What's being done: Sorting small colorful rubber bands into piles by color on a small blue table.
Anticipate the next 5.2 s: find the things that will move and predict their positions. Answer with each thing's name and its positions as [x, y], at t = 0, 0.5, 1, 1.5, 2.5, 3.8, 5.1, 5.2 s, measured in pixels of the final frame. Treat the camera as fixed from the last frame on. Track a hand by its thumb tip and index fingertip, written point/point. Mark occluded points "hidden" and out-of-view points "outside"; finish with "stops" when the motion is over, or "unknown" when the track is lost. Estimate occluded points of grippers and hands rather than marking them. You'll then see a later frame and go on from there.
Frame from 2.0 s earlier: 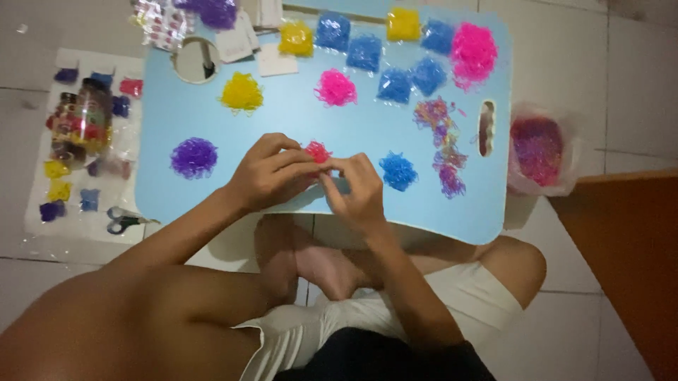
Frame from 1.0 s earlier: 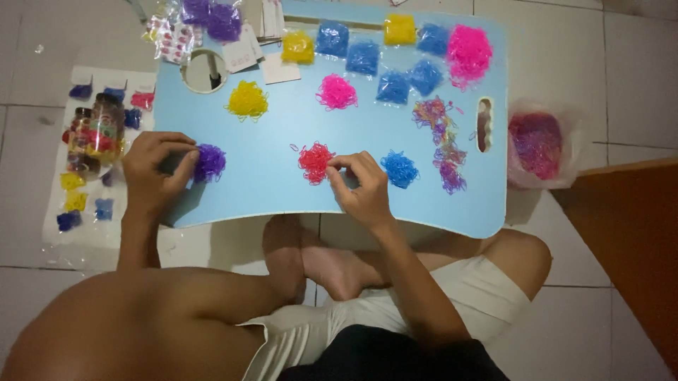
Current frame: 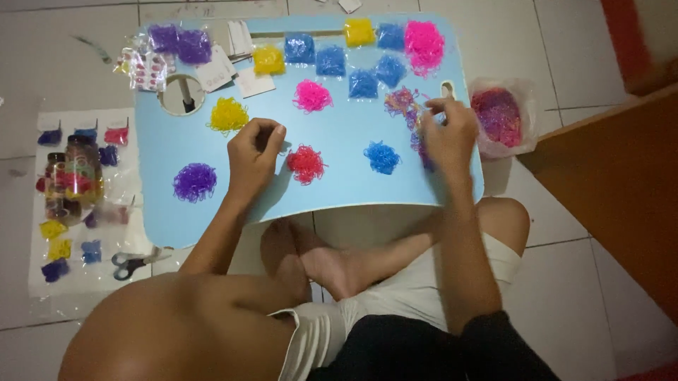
small yellow rubber band: hidden hidden hidden [246, 117] [268, 129] stops
left hand: [279, 126]/[280, 132] [281, 131]/[280, 133] [307, 155]/[304, 137] [245, 119]/[249, 120] [327, 186]/[325, 150] [320, 177]/[323, 143] [330, 178]/[326, 155] [332, 179]/[328, 146]
right hand: [421, 115]/[424, 109] [427, 118]/[426, 119] [333, 146]/[333, 143] [318, 145]/[316, 143] [338, 148]/[337, 148] [428, 101]/[431, 100] [431, 136]/[429, 131] [426, 138]/[424, 131]

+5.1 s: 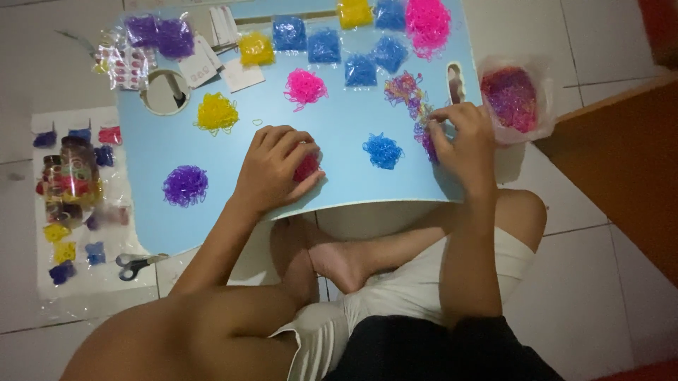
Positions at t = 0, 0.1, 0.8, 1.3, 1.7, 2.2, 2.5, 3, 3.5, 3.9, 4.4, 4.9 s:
left hand: [323, 172]/[318, 147] [325, 172]/[319, 137] [319, 170]/[315, 133] [317, 169]/[314, 135] [317, 169]/[313, 135] [316, 169]/[313, 135] [316, 167]/[312, 134] [315, 169]/[312, 135] [314, 169]/[310, 133] [319, 179]/[318, 143] [315, 172]/[315, 145] [316, 168]/[312, 134]
right hand: [432, 121]/[430, 116] [426, 124]/[423, 116] [422, 135]/[425, 126] [421, 124]/[417, 119] [428, 107]/[423, 105] [410, 123]/[419, 116] [415, 117]/[419, 113] [430, 111]/[430, 115] [409, 125]/[401, 119] [351, 151]/[354, 133] [410, 133]/[410, 128] [432, 111]/[433, 101]

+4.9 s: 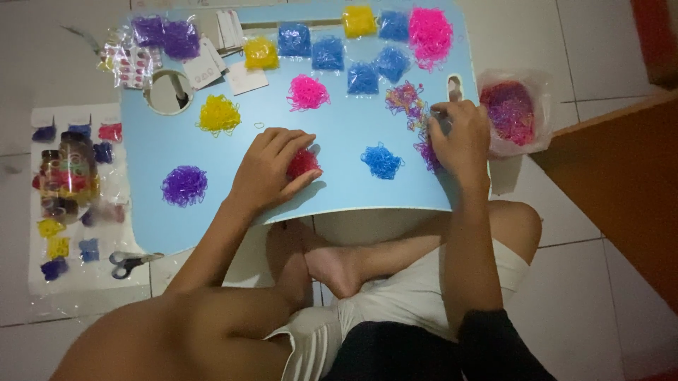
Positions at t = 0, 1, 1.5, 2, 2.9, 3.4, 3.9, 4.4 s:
left hand: [318, 171]/[315, 138] [314, 168]/[311, 136] [315, 167]/[310, 136] [315, 168]/[311, 136] [305, 160]/[305, 130] stops
right hand: [433, 119]/[435, 110] [435, 110]/[431, 109] [436, 148]/[437, 140] [413, 146]/[415, 139] [418, 144]/[419, 139] [425, 132]/[423, 140] [418, 130]/[417, 139] [422, 118]/[425, 121]

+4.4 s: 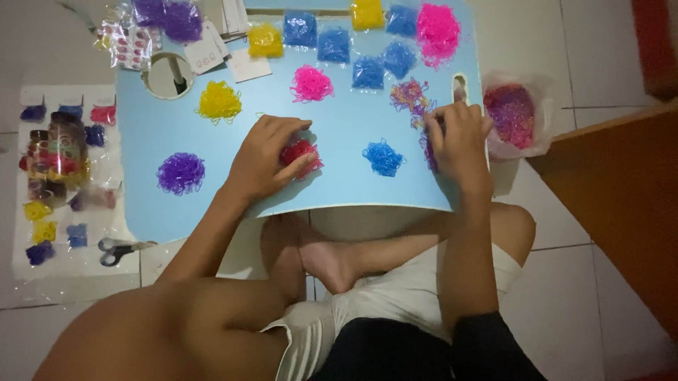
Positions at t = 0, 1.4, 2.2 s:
left hand: [314, 155]/[311, 123] [312, 164]/[314, 130] [312, 165]/[317, 162]
right hand: [429, 117]/[431, 120] [322, 146]/[320, 146] [426, 137]/[425, 134]

